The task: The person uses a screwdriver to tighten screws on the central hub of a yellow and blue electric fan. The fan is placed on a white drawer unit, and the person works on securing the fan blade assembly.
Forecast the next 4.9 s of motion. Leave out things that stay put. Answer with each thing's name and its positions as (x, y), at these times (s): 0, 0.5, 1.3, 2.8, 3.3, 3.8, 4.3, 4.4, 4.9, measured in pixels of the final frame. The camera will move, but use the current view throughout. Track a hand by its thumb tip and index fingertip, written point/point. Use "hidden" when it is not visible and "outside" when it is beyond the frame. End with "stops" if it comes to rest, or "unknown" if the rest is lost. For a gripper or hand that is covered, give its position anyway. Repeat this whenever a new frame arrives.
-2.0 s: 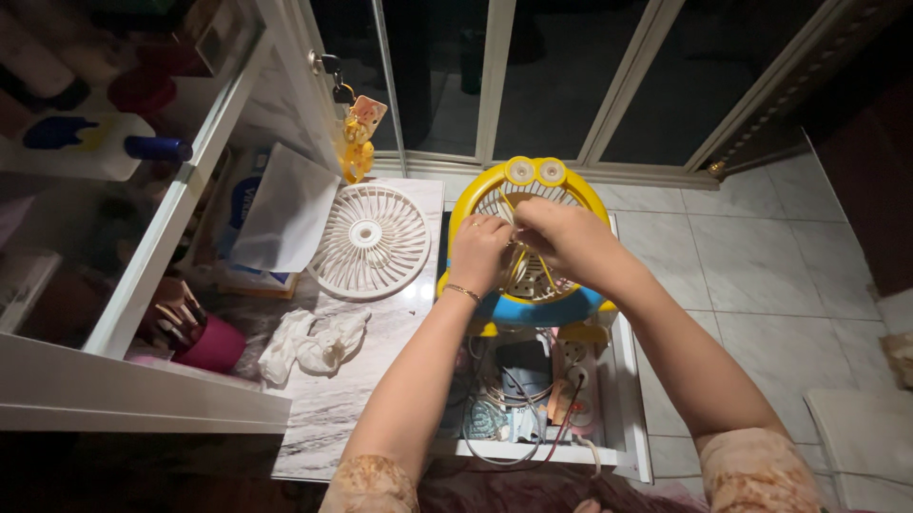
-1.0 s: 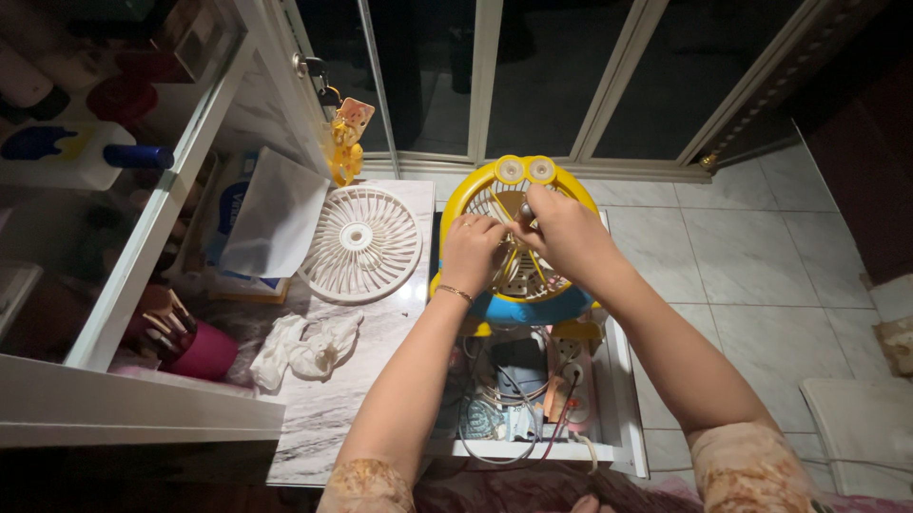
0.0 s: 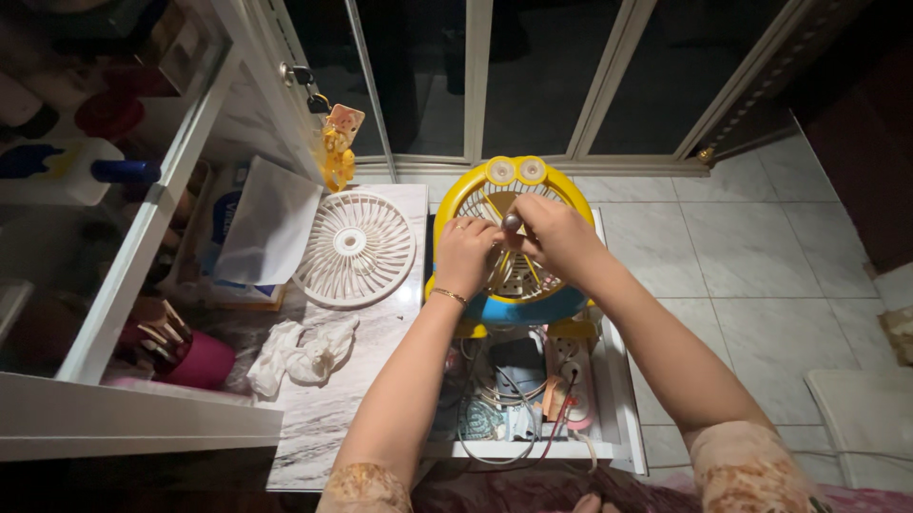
screwdriver with a silver end cap: (512, 225) (519, 224) (526, 218) (539, 214) (524, 224) stops
right hand: (506, 241)/(517, 221) (512, 239)/(506, 226) (510, 232)/(514, 222) (508, 223)/(528, 217) (504, 237)/(515, 227) (495, 225)/(525, 223) (516, 233)/(518, 213) (513, 239)/(517, 222) (511, 239)/(515, 226)

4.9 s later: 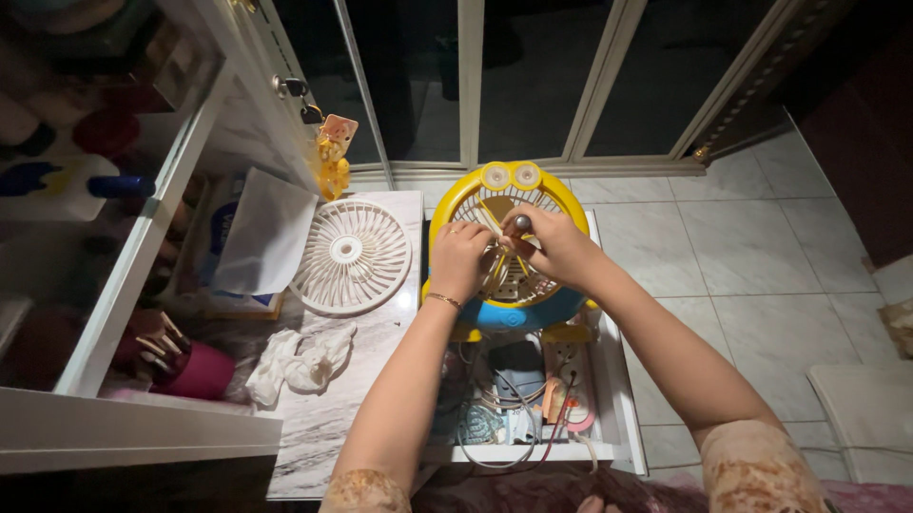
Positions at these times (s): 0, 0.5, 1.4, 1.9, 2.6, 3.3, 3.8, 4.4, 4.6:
right hand: (504, 243)/(508, 230) (506, 242)/(511, 228) (501, 257)/(508, 238) (494, 236)/(518, 226) (503, 253)/(510, 237) (499, 228)/(523, 191) (511, 235)/(503, 211) (512, 245)/(524, 227) (513, 239)/(535, 228)

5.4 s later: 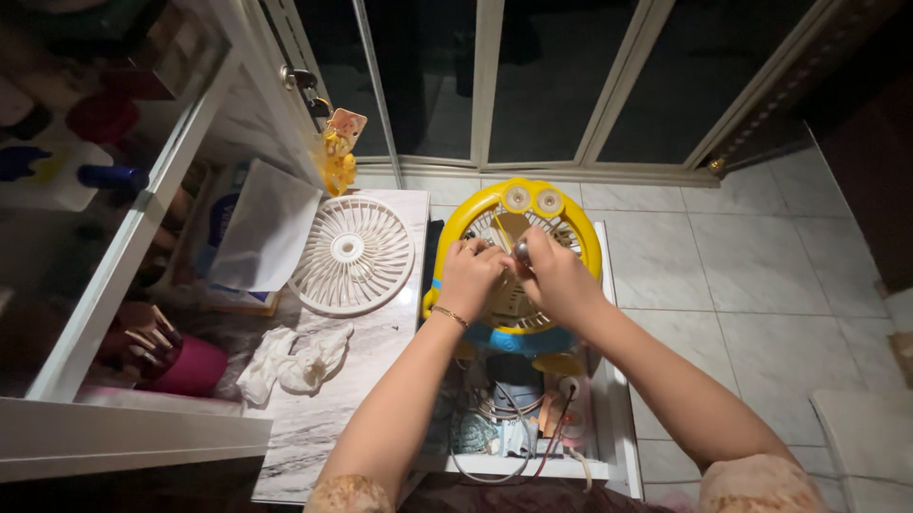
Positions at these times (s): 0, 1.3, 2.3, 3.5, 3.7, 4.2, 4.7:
right hand: (506, 263)/(526, 247) (508, 256)/(513, 249) (497, 254)/(526, 204) (506, 264)/(524, 252) (502, 261)/(527, 250) (513, 263)/(518, 244) (509, 268)/(517, 251)

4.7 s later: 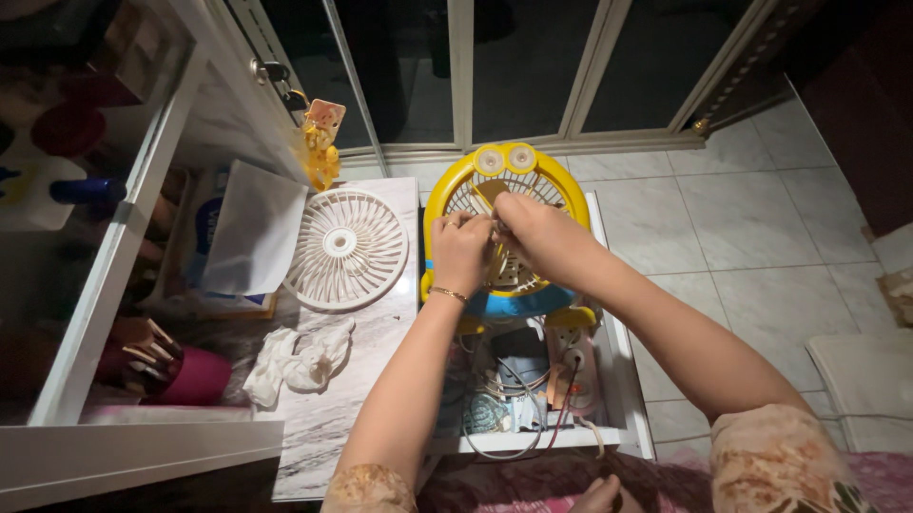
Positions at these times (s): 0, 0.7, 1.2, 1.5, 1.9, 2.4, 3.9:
screwdriver with a silver end cap: (498, 219) (522, 212) (509, 215) (504, 221) (497, 219) (509, 211) (500, 215)
right hand: (497, 239)/(504, 221) (505, 226)/(524, 205) (517, 226)/(521, 215) (513, 235)/(515, 225) (517, 235)/(514, 222) (498, 224)/(517, 208) (502, 231)/(509, 221)

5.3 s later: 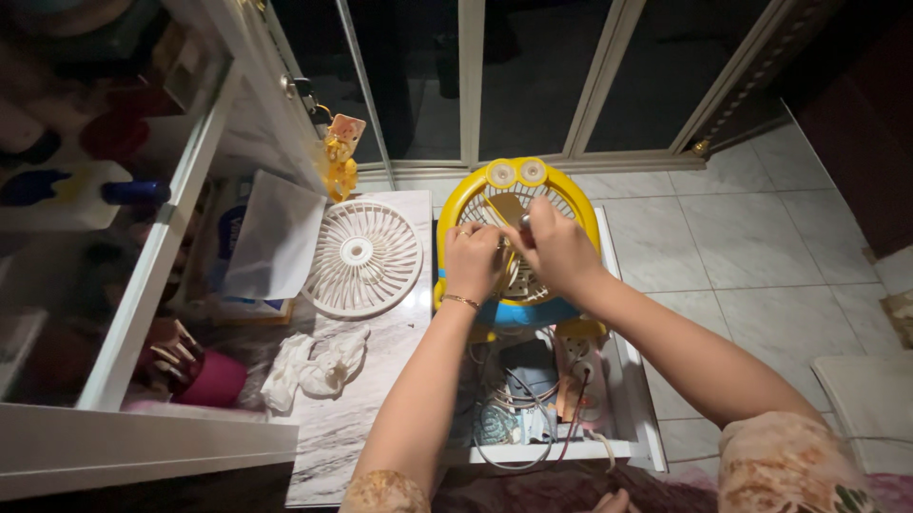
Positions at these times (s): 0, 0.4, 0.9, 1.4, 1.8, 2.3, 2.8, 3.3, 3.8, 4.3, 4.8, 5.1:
screwdriver with a silver end cap: (525, 224) (533, 205) (432, 304) (474, 269) (476, 267) (515, 245) (551, 224) (544, 221) (541, 224) (536, 221) (554, 205) (595, 174)
right hand: (506, 233)/(535, 222) (514, 206)/(539, 198) (434, 312)/(435, 302) (408, 319)/(413, 316) (407, 319)/(412, 318) (505, 234)/(502, 217) (542, 237)/(541, 232) (533, 239)/(532, 230) (534, 239)/(538, 231) (533, 238)/(538, 229) (540, 218)/(548, 211) (589, 189)/(592, 170)

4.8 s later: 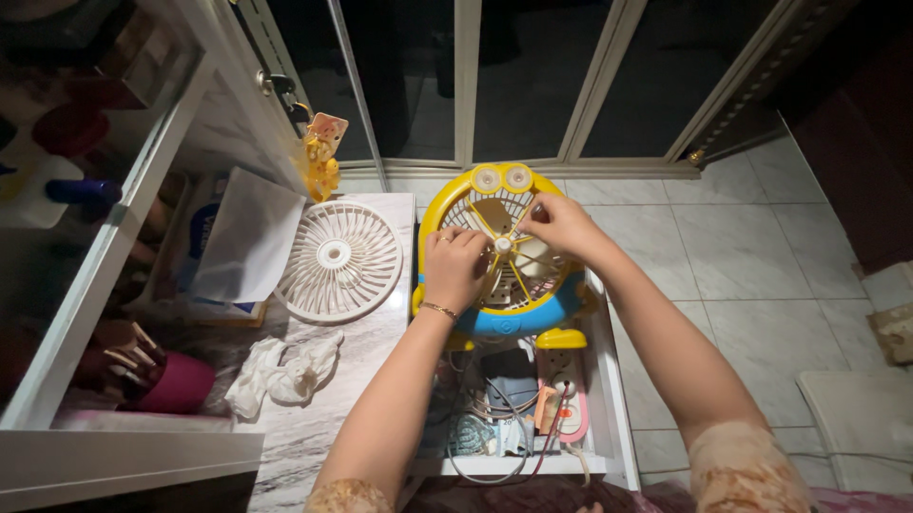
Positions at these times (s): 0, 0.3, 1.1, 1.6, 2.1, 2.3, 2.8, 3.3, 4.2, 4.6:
screwdriver with a silver end cap: (538, 215) (576, 186) (546, 211) (549, 212) (547, 215) (547, 213) (546, 216) (545, 221) (530, 222) (533, 222)
right hand: (523, 228)/(532, 220) (569, 201)/(573, 182) (536, 226)/(542, 207) (538, 227)/(544, 207) (536, 228)/(540, 209) (537, 228)/(541, 207) (536, 230)/(540, 210) (521, 232)/(547, 211) (512, 235)/(534, 218) (508, 242)/(516, 235)

